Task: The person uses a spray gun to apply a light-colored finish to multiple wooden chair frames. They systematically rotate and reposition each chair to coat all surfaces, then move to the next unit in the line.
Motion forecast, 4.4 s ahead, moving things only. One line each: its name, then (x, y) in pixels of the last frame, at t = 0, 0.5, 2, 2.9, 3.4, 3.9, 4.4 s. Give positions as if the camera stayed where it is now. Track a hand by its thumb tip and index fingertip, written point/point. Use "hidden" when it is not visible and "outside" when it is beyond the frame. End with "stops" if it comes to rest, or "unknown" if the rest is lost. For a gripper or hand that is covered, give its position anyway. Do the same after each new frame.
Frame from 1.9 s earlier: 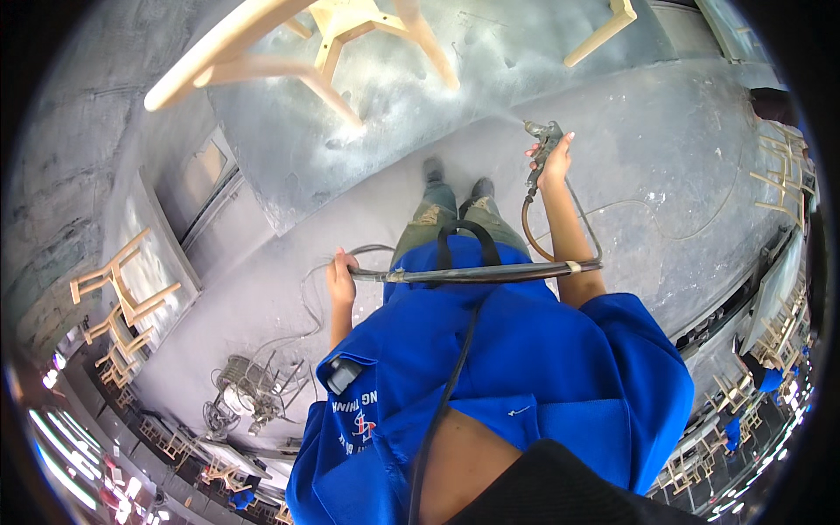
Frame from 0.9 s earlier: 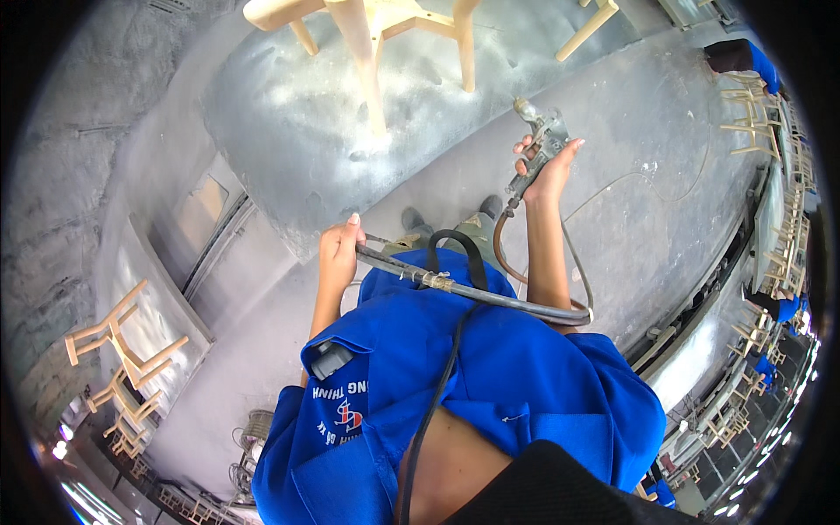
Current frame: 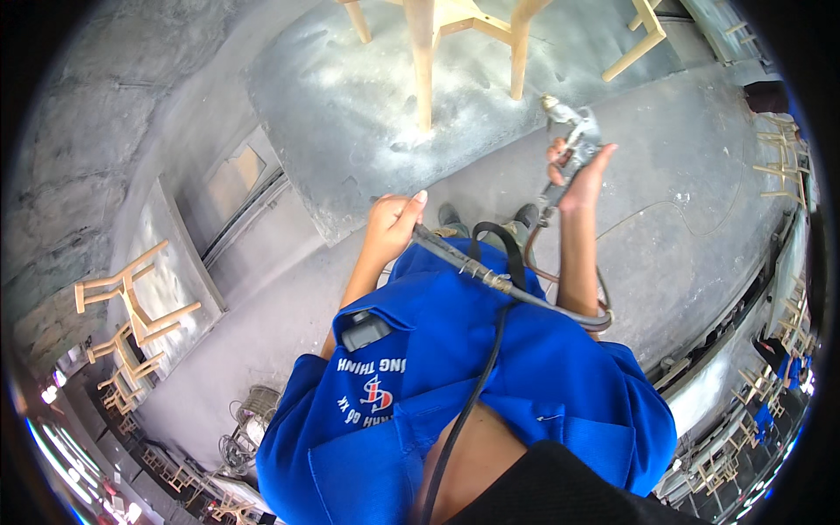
metal spray gun: (575, 142) (655, 21) (627, 170) (575, 49) (593, 111) (572, 166) (655, 209)
light wooden chair frame: (449, 12) (449, 12) (449, 64) (402, 62) stops
gray and brown spray hoses: (512, 290) (537, 350) (590, 244) (589, 219) (596, 250) (550, 290) (573, 323)
left hand: (421, 194)/(415, 223) (432, 158)/(436, 190) (577, 162)/(536, 82) (484, 202)/(491, 226) (540, 257)/(519, 223) (506, 282)/(490, 253) (520, 306)/(520, 266)

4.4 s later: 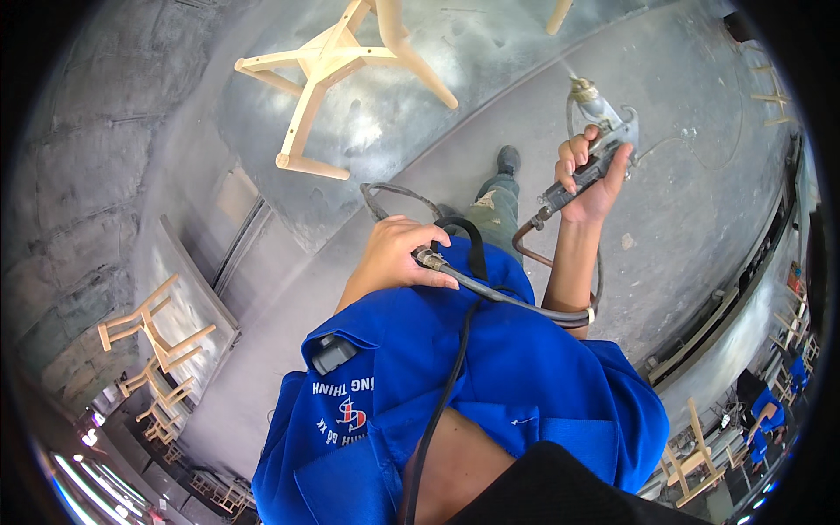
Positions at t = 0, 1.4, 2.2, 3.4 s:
metal spray gun: (602, 142) (433, 129) (409, 154) outside
gray and brown spray hoses: (512, 302) (494, 284) (467, 260) (572, 189)
left hand: (449, 289)/(442, 244) (428, 290)/(404, 264) (411, 296)/(388, 290) (476, 175)/(470, 147)
right hand: (633, 146)/(593, 136) (425, 144)/(437, 154) (396, 144)/(402, 158) outside

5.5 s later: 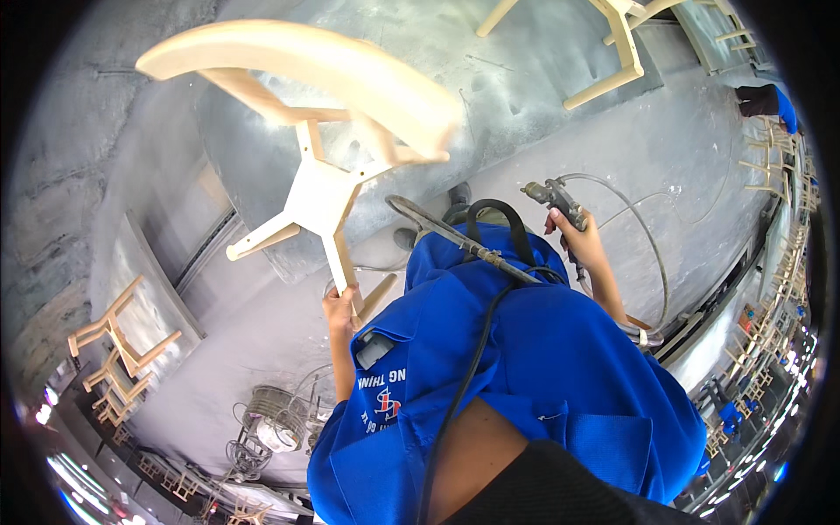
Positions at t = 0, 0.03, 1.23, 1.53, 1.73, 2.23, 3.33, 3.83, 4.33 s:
metal spray gun: (558, 201) (561, 198) (552, 123) (522, 99) (500, 50) (485, 38) (379, 36) (195, 85) outside
light wooden chair frame: (320, 196) (319, 191) (333, 40) stops
gray and brown spray hoses: (512, 270) (515, 267) (549, 242) (541, 239) (551, 218) (524, 200) (409, 274) (352, 317) (286, 402)
left hand: (355, 286)/(351, 286) (354, 279)/(350, 280) (395, 198)/(406, 218) (375, 229)/(389, 244) (377, 237)/(392, 249) (380, 248)/(396, 264) (269, 267)/(290, 276) (237, 265)/(259, 268) (237, 260)/(259, 256)
right hand: (552, 210)/(552, 220) (557, 207)/(555, 217) (570, 105)/(545, 121) (535, 81)/(515, 98) (523, 41)/(489, 50) (504, 24)/(480, 37) outside/(369, 25) (185, 108)/(197, 64) unknown

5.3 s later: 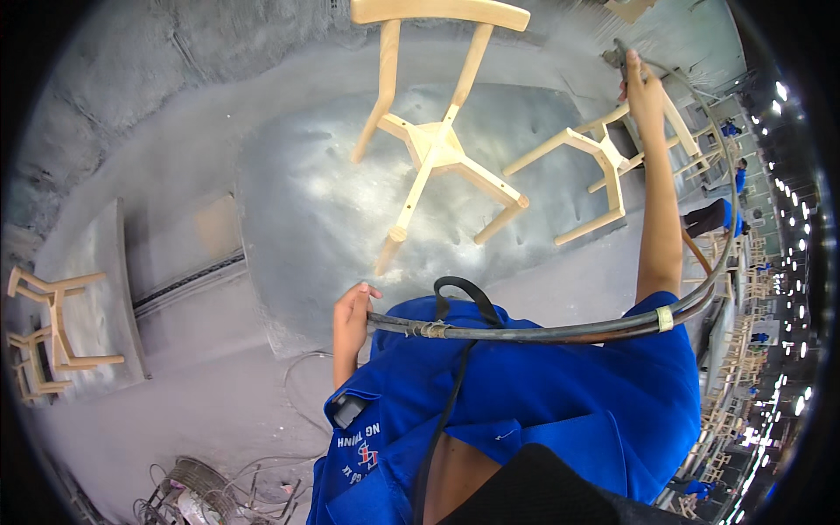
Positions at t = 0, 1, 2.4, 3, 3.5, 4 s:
metal spray gun: (625, 63) (556, 283) (489, 150) (434, 158) (436, 188) (481, 178)
light wooden chair frame: (436, 144) (426, 148) (413, 80) (380, 87) (400, 80) (408, 74)
gray and brown spray hoses: (538, 335) (531, 336) (459, 266) (412, 265) (420, 287) (471, 310)
left hand: (364, 284)/(378, 296) (391, 236)/(380, 235) (367, 90)/(358, 78) (374, 84)/(356, 77) (368, 78)/(348, 69) (355, 59)/(338, 70)
right hand: (630, 49)/(621, 73) (569, 277)/(548, 277) (492, 145)/(480, 154) (439, 148)/(426, 160) (433, 183)/(425, 197) (478, 180)/(474, 182)

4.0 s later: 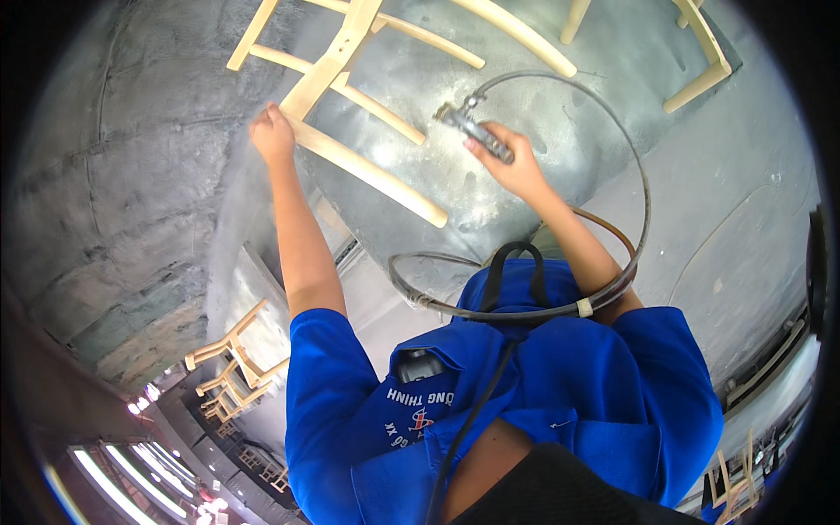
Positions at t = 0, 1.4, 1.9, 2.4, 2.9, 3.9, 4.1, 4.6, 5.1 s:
metal spray gun: (475, 130) (575, 198) (602, 225) (633, 253) (585, 306) (654, 205) (658, 211) (636, 271) (560, 295)
light wooden chair frame: (354, 29) (369, 72) (427, 97) (463, 80) stops
gray and brown spray hoses: (499, 316) (518, 296) (535, 307) (542, 326) (549, 374) (604, 344) (592, 361) (516, 404) (486, 406)
left hand: (271, 102)/(275, 112) (343, 173)/(340, 164) (448, 241)/(446, 232) (491, 208)/(484, 194) (470, 278)/(472, 296) (480, 323)/(485, 332) (474, 320)/(478, 328) (424, 339)/(431, 343) (399, 351)/(403, 355)
right hand: (467, 141)/(473, 137) (577, 202)/(565, 209) (601, 222)/(589, 232) (637, 250)/(621, 253) (594, 307)/(579, 306) (680, 202)/(649, 199) (689, 212)/(654, 201) (674, 289)/(628, 253) (598, 306)/(553, 286)

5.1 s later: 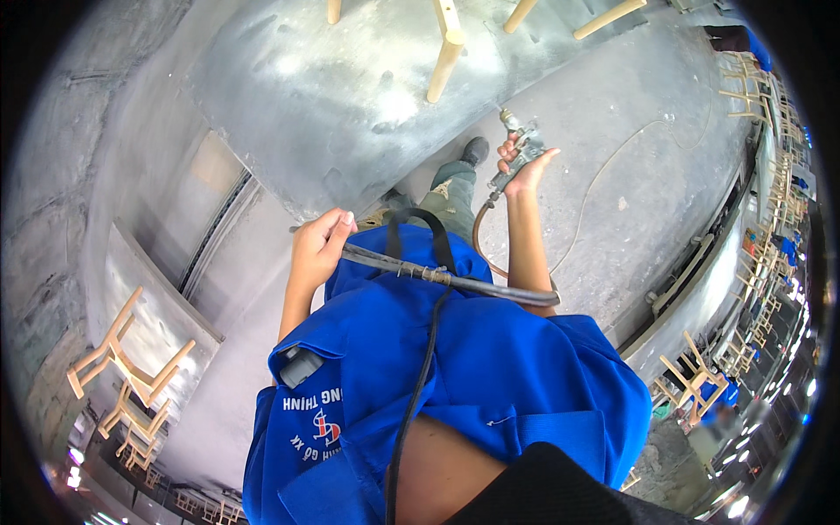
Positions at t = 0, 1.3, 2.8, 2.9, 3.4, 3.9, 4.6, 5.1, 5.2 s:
metal spray gun: (522, 148) (584, 111) (480, 54) (493, 67) (500, 100) hidden (287, 58) outside hidden
gray and brown spray hoses: (479, 286) (498, 292) (523, 148) (523, 162) (529, 135) (367, 214) (358, 245) (384, 205) (398, 194)
left hand: (348, 215)/(349, 232) (334, 168)/(354, 186) (417, 121)/(418, 144) (424, 113)/(424, 133) (341, 102)/(354, 114) (253, 178)/(273, 179) (223, 262)/(240, 256) (233, 187)/(257, 184) (244, 170)/(269, 170)
right hand: (566, 152)/(514, 138) (590, 104)/(563, 103) (509, 45)/(470, 50) (519, 57)/(482, 65) (499, 91)/(492, 96) unknown

